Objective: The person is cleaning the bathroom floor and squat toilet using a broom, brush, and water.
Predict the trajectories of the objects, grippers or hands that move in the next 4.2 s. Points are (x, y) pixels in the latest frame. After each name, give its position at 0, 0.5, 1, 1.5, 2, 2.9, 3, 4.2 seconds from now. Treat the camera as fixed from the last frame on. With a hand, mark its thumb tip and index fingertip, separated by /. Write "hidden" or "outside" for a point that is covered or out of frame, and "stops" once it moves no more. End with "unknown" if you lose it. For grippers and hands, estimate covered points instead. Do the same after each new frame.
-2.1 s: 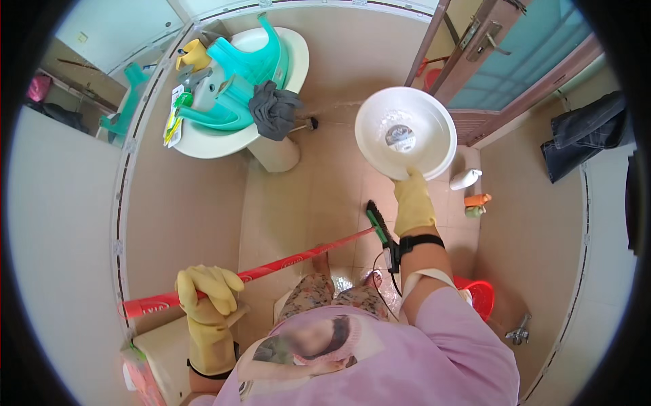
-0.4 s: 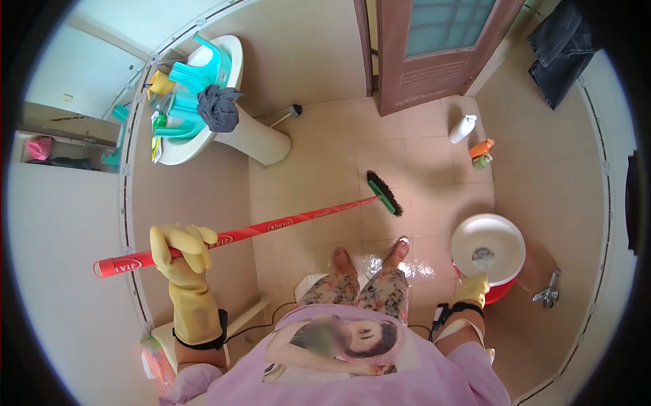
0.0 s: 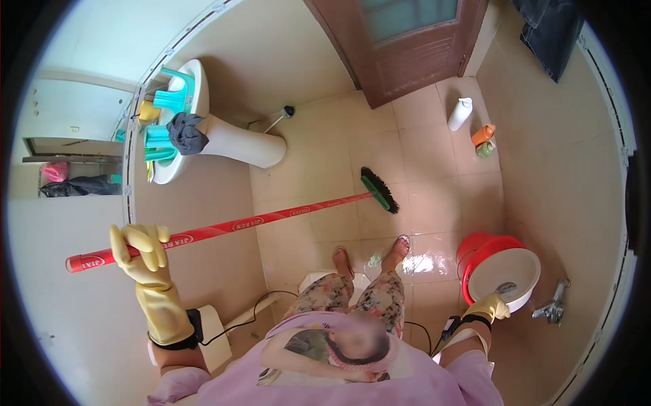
red-handled broom with green head: (259, 220) (300, 199) (290, 195) (276, 190) (208, 237) (176, 239) (177, 240) (156, 239)
white plastic basin: (505, 280) (493, 271) (487, 277) (484, 265) (386, 180) (499, 269) (500, 272) hidden
left hand: (114, 228)/(141, 253) (100, 183)/(111, 226) unknown
right hand: (506, 304)/(505, 300) (502, 294)/(503, 296) (465, 302)/(468, 303) (477, 296)/(482, 294) (424, 189)/(428, 187) (500, 284)/(495, 283) (501, 284)/(494, 285) (188, 223)/(199, 215)

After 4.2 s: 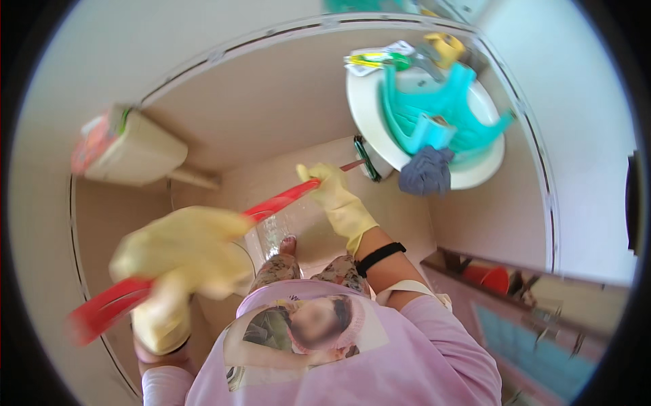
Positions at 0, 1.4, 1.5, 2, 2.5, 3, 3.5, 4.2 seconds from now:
red-handled broom with green head: (280, 201) (316, 307) (318, 316) (394, 295) (401, 255) (424, 212) (385, 245) (299, 316)
left hand: (202, 276)/(222, 285) (267, 397)/(276, 386) outside outside (427, 324)/(416, 326) (419, 381)/(500, 294) (421, 315)/(397, 319) outside/(223, 403)
right hand: (301, 171)/(315, 185) (338, 248)/(354, 252) (340, 247)/(356, 254) (383, 208)/(391, 231) (391, 224)/(393, 238) (390, 197)/(399, 205) (379, 224)/(382, 225) (317, 279)/(322, 279)

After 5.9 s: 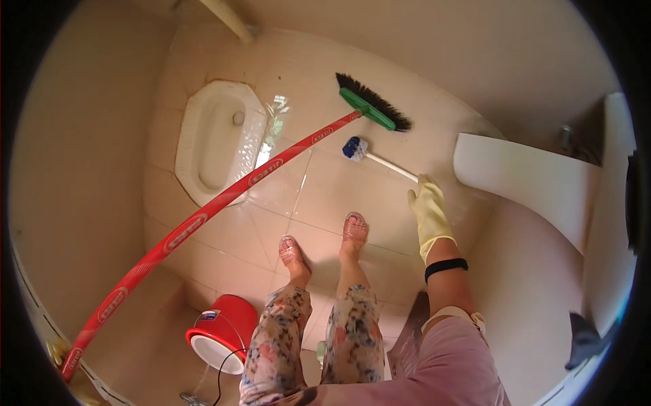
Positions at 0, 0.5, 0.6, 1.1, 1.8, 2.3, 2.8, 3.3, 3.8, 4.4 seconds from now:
red-handled broom with green head: (223, 229) (237, 199) (243, 200) (250, 185) (206, 215) (349, 296) (424, 300) (395, 154) (357, 124) (349, 116)
toilet brush with white handle: (384, 163) (374, 180) (373, 187) (403, 231) (441, 255) (459, 269) (493, 230) (507, 182) (513, 169) (522, 166)
right hand: (411, 189)/(420, 177) (395, 186)/(395, 185) (393, 191)/(395, 193) (407, 258)/(410, 257) (426, 279)/(428, 267) (454, 275)/(455, 272) (502, 230)/(501, 221) (518, 182)/(518, 179) (524, 174)/(520, 171) (515, 176)/(515, 178)

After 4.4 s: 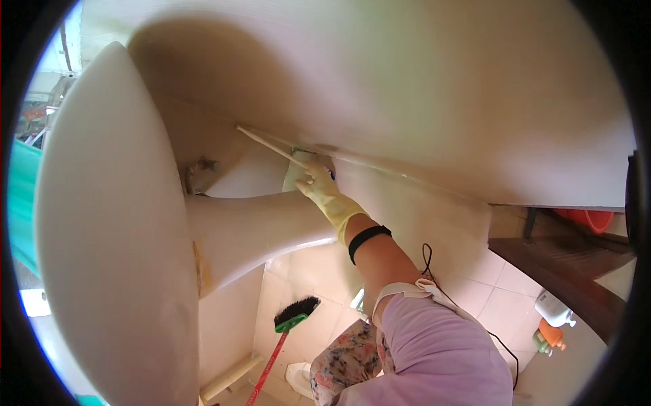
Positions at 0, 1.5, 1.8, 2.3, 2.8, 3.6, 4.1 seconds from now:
red-handled broom with green head: (267, 370) outside outside outside outside outside outside
right hand: (293, 185)/(302, 166) outside outside outside outside outside outside

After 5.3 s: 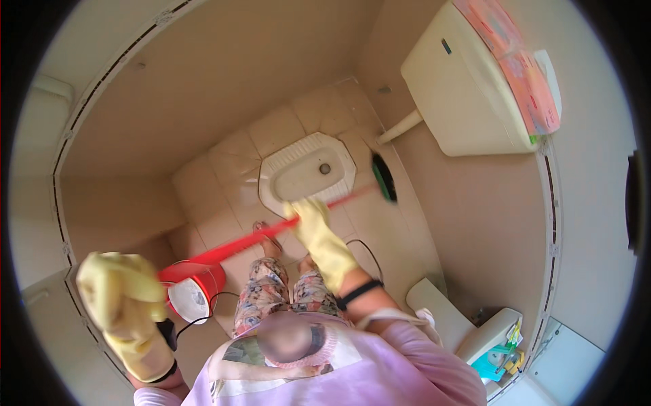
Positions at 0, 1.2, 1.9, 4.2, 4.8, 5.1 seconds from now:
red-handled broom with green head: (254, 239) (124, 253) (234, 264) (248, 288) (240, 283) (221, 277)
right hand: (287, 217)/(294, 218) (132, 243)/(131, 245) (260, 223)/(267, 223) (274, 256)/(273, 254) (258, 237)/(270, 238) (249, 247)/(258, 241)

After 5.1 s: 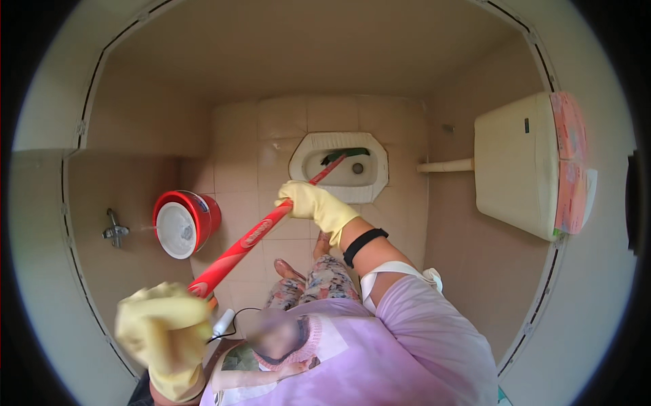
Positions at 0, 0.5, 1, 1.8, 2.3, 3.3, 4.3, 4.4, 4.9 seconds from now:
red-handled broom with green head: (262, 227) (316, 222) (248, 216) (199, 333) (144, 387) (170, 322) (155, 324) (154, 322) (150, 326)
white plastic basin: (176, 229) (176, 229) (176, 229) (176, 229) (176, 229) (195, 232) (198, 229) (198, 221) (182, 227)
left hand: (154, 316)/(177, 318) (311, 351)/(308, 333) (77, 252)/(68, 238) unknown
right hand: (283, 209)/(294, 207) (311, 195)/(323, 202) (261, 212)/(266, 213) (246, 274)/(261, 274) (194, 326)/(186, 319) (209, 215)/(213, 211) (211, 210)/(216, 207) (213, 209)/(217, 207) (199, 217)/(201, 209)

